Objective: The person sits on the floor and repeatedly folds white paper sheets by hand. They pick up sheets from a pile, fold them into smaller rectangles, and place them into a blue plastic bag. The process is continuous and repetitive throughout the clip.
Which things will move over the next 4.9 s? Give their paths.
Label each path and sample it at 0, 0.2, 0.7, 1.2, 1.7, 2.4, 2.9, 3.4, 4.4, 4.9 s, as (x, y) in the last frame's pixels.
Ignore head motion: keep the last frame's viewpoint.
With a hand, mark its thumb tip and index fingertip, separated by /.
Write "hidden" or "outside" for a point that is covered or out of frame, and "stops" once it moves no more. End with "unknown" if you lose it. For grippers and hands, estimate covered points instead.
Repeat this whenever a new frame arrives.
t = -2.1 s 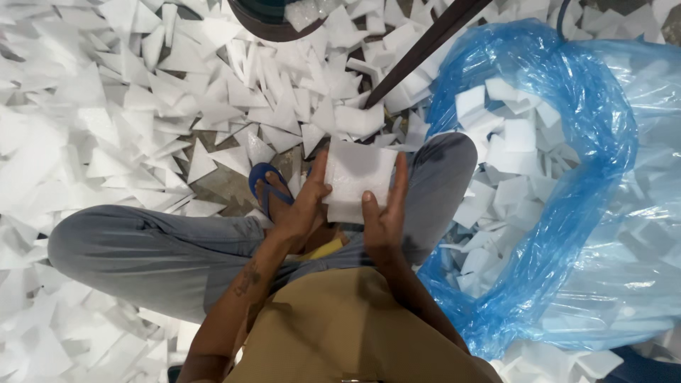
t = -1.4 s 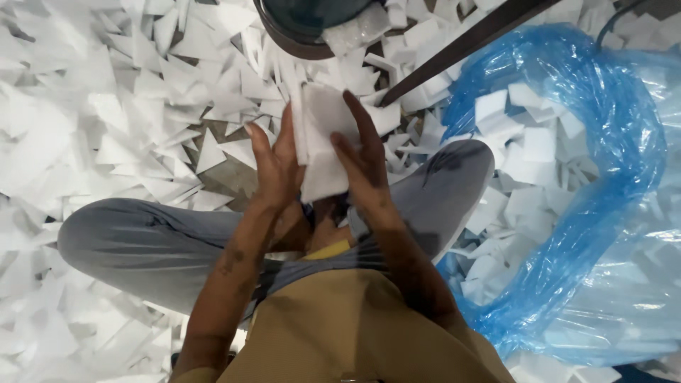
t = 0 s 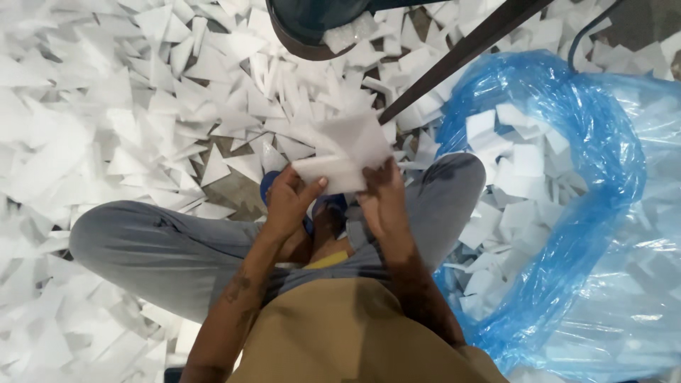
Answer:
folded white foam piece: (343, 157) (338, 191) (319, 186) (321, 182) (305, 129) (301, 121) (342, 176) hidden hidden hidden
folded white foam piece: hidden hidden hidden hidden hidden hidden hidden hidden (469, 258) (491, 237)
left hand: (325, 180)/(318, 159) (321, 201)/(325, 184) (327, 186)/(326, 175) (331, 182)/(325, 173) (309, 121)/(307, 115) (314, 125)/(301, 116) (327, 154)/(332, 152) (332, 199)/(327, 173) (352, 184)/(345, 158) (344, 174)/(341, 164)
right hand: (366, 166)/(373, 139) (379, 181)/(403, 134) (350, 198)/(356, 155) (350, 192)/(355, 156) (387, 131)/(338, 101) (325, 152)/(328, 99) (366, 183)/(369, 159) outside (474, 271)/(490, 249) (484, 245)/(515, 232)

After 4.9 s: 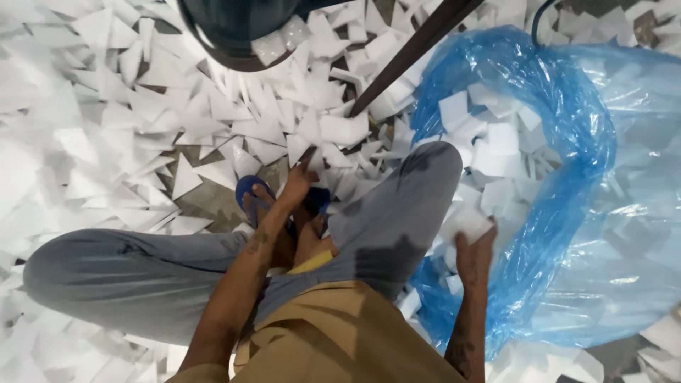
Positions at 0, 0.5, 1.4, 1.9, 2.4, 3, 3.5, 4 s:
folded white foam piece: (466, 223) (342, 205) (305, 189) (272, 126) (281, 140) (294, 166) (272, 206) (272, 205)
left hand: (318, 173)/(314, 163) (311, 188)/(326, 176) (250, 171)/(294, 158) (183, 86)/(260, 66) (217, 144)/(254, 100) (269, 194)/(271, 173) (268, 198)/(270, 185) (274, 196)/(271, 189)
right hand: (461, 233)/(490, 216) (345, 215)/(376, 175) (309, 183)/(321, 148) (284, 110)/(290, 108) (283, 153)/(319, 101) (332, 179)/(324, 156) (304, 211)/(304, 163) (303, 206)/(301, 167)

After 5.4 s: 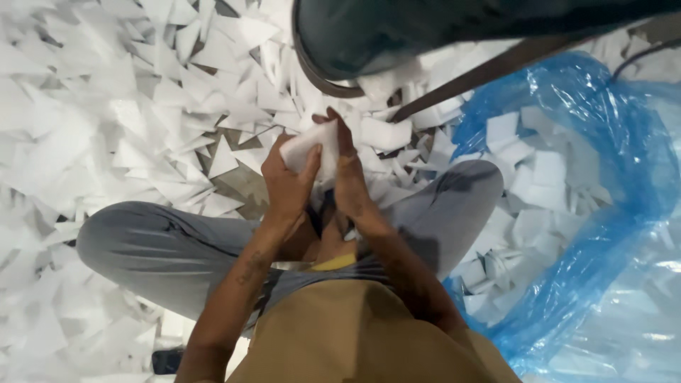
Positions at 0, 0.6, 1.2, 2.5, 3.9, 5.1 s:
folded white foam piece: (313, 151) (468, 228) hidden hidden hidden hidden
folded white foam piece: hidden hidden hidden (380, 242) (344, 212) (318, 225)
left hand: (319, 144)/(308, 138) (328, 155)/(315, 143) (285, 168)/(256, 145) (327, 192)/(347, 189) (283, 174)/(333, 150) (268, 231)/(296, 169)
right hand: (357, 152)/(338, 111) (494, 252)/(500, 227) (476, 258)/(487, 266) (384, 248)/(402, 195) (348, 203)/(368, 167) (316, 233)/(345, 184)

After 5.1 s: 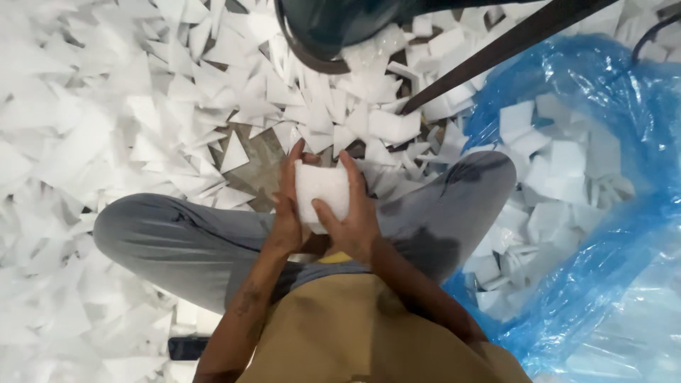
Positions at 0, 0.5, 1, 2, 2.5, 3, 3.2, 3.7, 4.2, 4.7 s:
folded white foam piece: (322, 193) (333, 172) (324, 197) (312, 154) (287, 74) (321, 153) (330, 172) outside hidden hidden
folded white foam piece: (394, 126) (394, 126) (394, 126) (394, 126) (394, 126) (394, 126) (394, 126) (394, 126) (394, 126) (371, 160)
left hand: (273, 192)/(300, 141) (315, 195)/(316, 177) (317, 188)/(324, 180) (308, 137)/(313, 138) (280, 46)/(291, 47) (320, 143)/(318, 140) (323, 153)/(324, 151) (334, 177)/(327, 181) (334, 188)/(323, 180) (341, 174)/(319, 148)
right hand: (322, 202)/(347, 154) (377, 184)/(383, 152) (352, 209)/(358, 166) (392, 150)/(338, 124) (374, 80)/(325, 60) (370, 150)/(346, 124) (371, 169)/(359, 151) (632, 250)/(645, 228) (395, 149)/(410, 132) (389, 161)/(391, 160)

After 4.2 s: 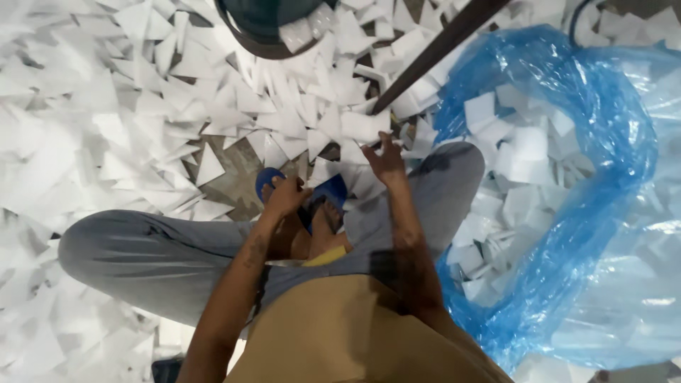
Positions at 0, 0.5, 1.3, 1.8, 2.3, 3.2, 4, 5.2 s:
folded white foam piece: (365, 126) (345, 159) (302, 169) (311, 190) (297, 194) (246, 83) (280, 182) (296, 183)
left hand: (310, 191)/(300, 184) (315, 176)/(292, 152) (300, 167)/(299, 160) (315, 192)/(315, 182) (299, 189)/(302, 176) (248, 74)/(249, 65) (246, 165)/(262, 163) (242, 169)/(276, 152)
right hand: (366, 148)/(379, 131) (362, 161)/(364, 160) (341, 153)/(340, 144) (340, 181)/(338, 159) (331, 183)/(324, 159) (288, 96)/(295, 72) (291, 199)/(297, 174) (293, 178)/(290, 151)

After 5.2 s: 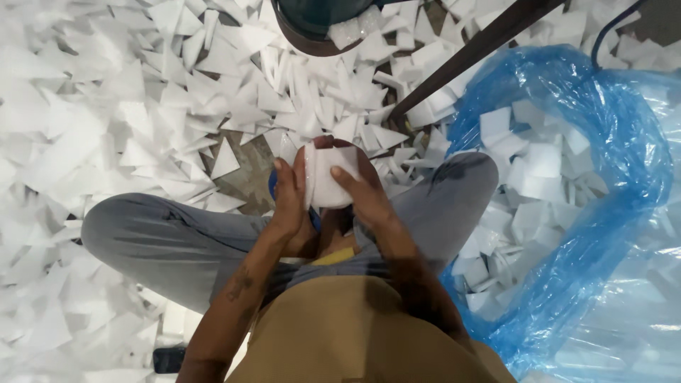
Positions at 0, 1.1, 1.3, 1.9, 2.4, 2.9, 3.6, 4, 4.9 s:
folded white foam piece: (332, 177) (341, 137) (341, 174) hidden hidden hidden hidden hidden hidden
folded white foam piece: hidden hidden hidden hidden hidden (336, 190) (321, 170) (332, 186) (291, 104)
left hand: (281, 160)/(311, 147) (300, 128)/(320, 91) (306, 159)/(330, 149) (347, 192)/(333, 187) (335, 198)/(320, 191) (341, 174)/(337, 164) (316, 160)/(320, 157) (331, 173)/(332, 167) (292, 85)/(294, 85)
right hand: (332, 171)/(328, 146) (331, 141)/(368, 106) (349, 165)/(364, 133) outside (379, 199)/(383, 183) (354, 163)/(349, 155) (350, 164)/(346, 152) (357, 186)/(363, 152) (376, 100)/(325, 72)

